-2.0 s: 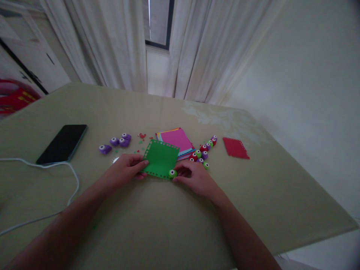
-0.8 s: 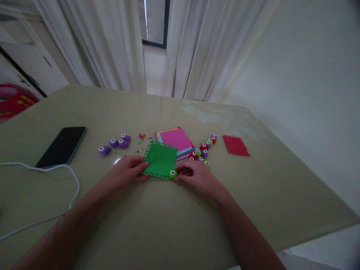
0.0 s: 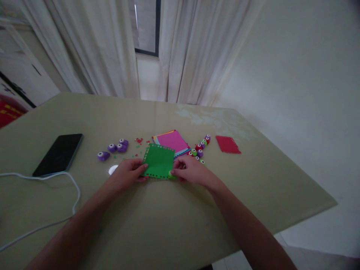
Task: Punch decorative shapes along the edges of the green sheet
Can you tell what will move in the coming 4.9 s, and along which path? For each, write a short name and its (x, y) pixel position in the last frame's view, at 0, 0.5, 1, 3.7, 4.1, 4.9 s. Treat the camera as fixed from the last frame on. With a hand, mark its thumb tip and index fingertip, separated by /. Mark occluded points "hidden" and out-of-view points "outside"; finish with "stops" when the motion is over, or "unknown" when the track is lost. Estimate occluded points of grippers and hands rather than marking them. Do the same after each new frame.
green craft punch: (171, 175) (171, 175) (172, 175) hidden (182, 160) (182, 160)
purple craft punch: (103, 156) (103, 156) (103, 156) (142, 157) (187, 167) (182, 171)
left hand: (153, 167)/(145, 173) (154, 167)/(145, 173) (154, 168)/(145, 172) (149, 159)/(148, 161) (153, 163)/(150, 158) (153, 163)/(151, 165)
right hand: (171, 172)/(175, 172) (171, 174)/(179, 174) (171, 174)/(176, 174) (141, 163)/(143, 154) (184, 172)/(188, 164) (180, 177)/(182, 169)

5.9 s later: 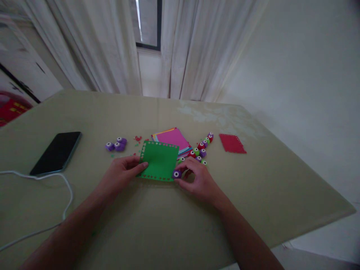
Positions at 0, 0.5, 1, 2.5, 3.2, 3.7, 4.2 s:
green paper sheet: (159, 161) (160, 165) (161, 166) hidden (161, 167) (161, 167) (151, 153)
right hand: (177, 180)/(176, 172) (173, 182)/(175, 175) (174, 176)/(175, 175) (172, 175)/(178, 174) (173, 177)/(181, 176) (173, 173)/(182, 173) (174, 172)/(177, 169)

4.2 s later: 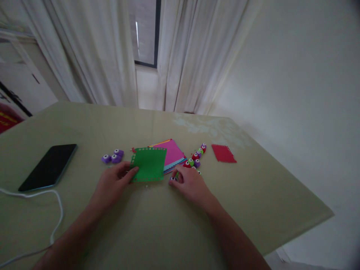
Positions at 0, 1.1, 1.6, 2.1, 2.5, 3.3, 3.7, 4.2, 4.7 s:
green paper sheet: (148, 165) (152, 170) (154, 172) (157, 173) (158, 175) (161, 178) stops
purple craft punch: (173, 179) hidden (180, 171) stops
purple craft punch: (116, 158) (116, 158) (125, 159) (136, 159) (187, 189) (181, 186) (181, 184) (180, 184) (177, 188)
left hand: (140, 169)/(138, 171) (147, 173)/(146, 176) unknown
right hand: (171, 184)/(174, 180) (154, 166)/(156, 167) (110, 163)/(112, 162) (135, 164)/(134, 156) (187, 193)/(186, 185) (182, 190)/(181, 182) (181, 189)/(181, 181) (181, 189)/(180, 181) (177, 192)/(176, 184)

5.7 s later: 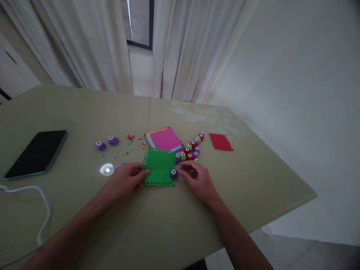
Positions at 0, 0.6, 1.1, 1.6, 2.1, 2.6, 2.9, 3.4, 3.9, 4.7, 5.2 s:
green paper sheet: (159, 167) (160, 168) (160, 168) (160, 168) (160, 169) (160, 169) (160, 169) (157, 166) (150, 152) (148, 156) (145, 158)
purple craft punch: (174, 174) (174, 174) (174, 174) (174, 175) (175, 175) (175, 175) (175, 175) (175, 174) (179, 168) (180, 165) (180, 164)
purple craft punch: (100, 146) (100, 146) (100, 146) (100, 146) (100, 146) (100, 146) (100, 146) (100, 146) (100, 146) (100, 146) (121, 148)
left hand: (152, 171)/(143, 180) (152, 171)/(145, 179) (152, 171)/(145, 180) (152, 172)/(145, 180) (151, 172)/(145, 180) (151, 172)/(146, 181) (151, 172)/(145, 181) (149, 169)/(141, 177) (141, 159)/(137, 167) (140, 160)/(138, 164) unknown
right hand: (179, 172)/(179, 167) (174, 171)/(177, 167) (176, 170)/(179, 166) (175, 173)/(179, 167) (175, 174)/(181, 169) (178, 173)/(179, 170) (177, 173)/(180, 169) (174, 179)/(174, 173) (175, 171)/(176, 168) (167, 158)/(167, 157) (91, 144)/(89, 149)

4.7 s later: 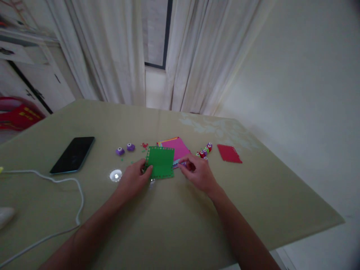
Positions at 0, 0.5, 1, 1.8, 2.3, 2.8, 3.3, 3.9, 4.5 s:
green paper sheet: (160, 163) (157, 164) (154, 166) (147, 170) (142, 207) (147, 237) (146, 208) (152, 189) (152, 190)
purple craft punch: (120, 151) (138, 154) (159, 158) (171, 184) (172, 183) (170, 181) (170, 179) (171, 176) (170, 174)
right hand: (178, 166)/(177, 165) (113, 150)/(111, 154) (151, 162)/(151, 153) (168, 190)/(167, 181) (171, 187)/(170, 181) (170, 185)/(168, 178) (171, 183)/(169, 176) (173, 180)/(171, 174) (172, 179)/(172, 173)

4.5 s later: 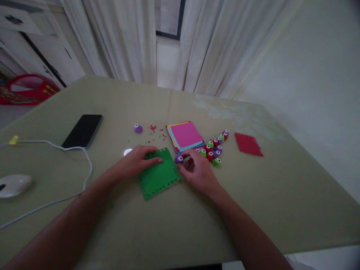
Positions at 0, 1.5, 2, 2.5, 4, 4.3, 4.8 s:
purple craft punch: (179, 160) (178, 160) (179, 161) (175, 167) (176, 171) (176, 169) (176, 166)
left hand: (164, 159)/(157, 162) (164, 160)/(158, 162) (163, 159)/(156, 162) (164, 158)/(158, 161) (167, 184)/(173, 163) stops
right hand: (180, 165)/(180, 159) (179, 166)/(179, 159) (181, 167)/(179, 159) (177, 169)/(174, 164) (177, 173)/(175, 168) (177, 170)/(175, 166) (176, 169)/(175, 164)

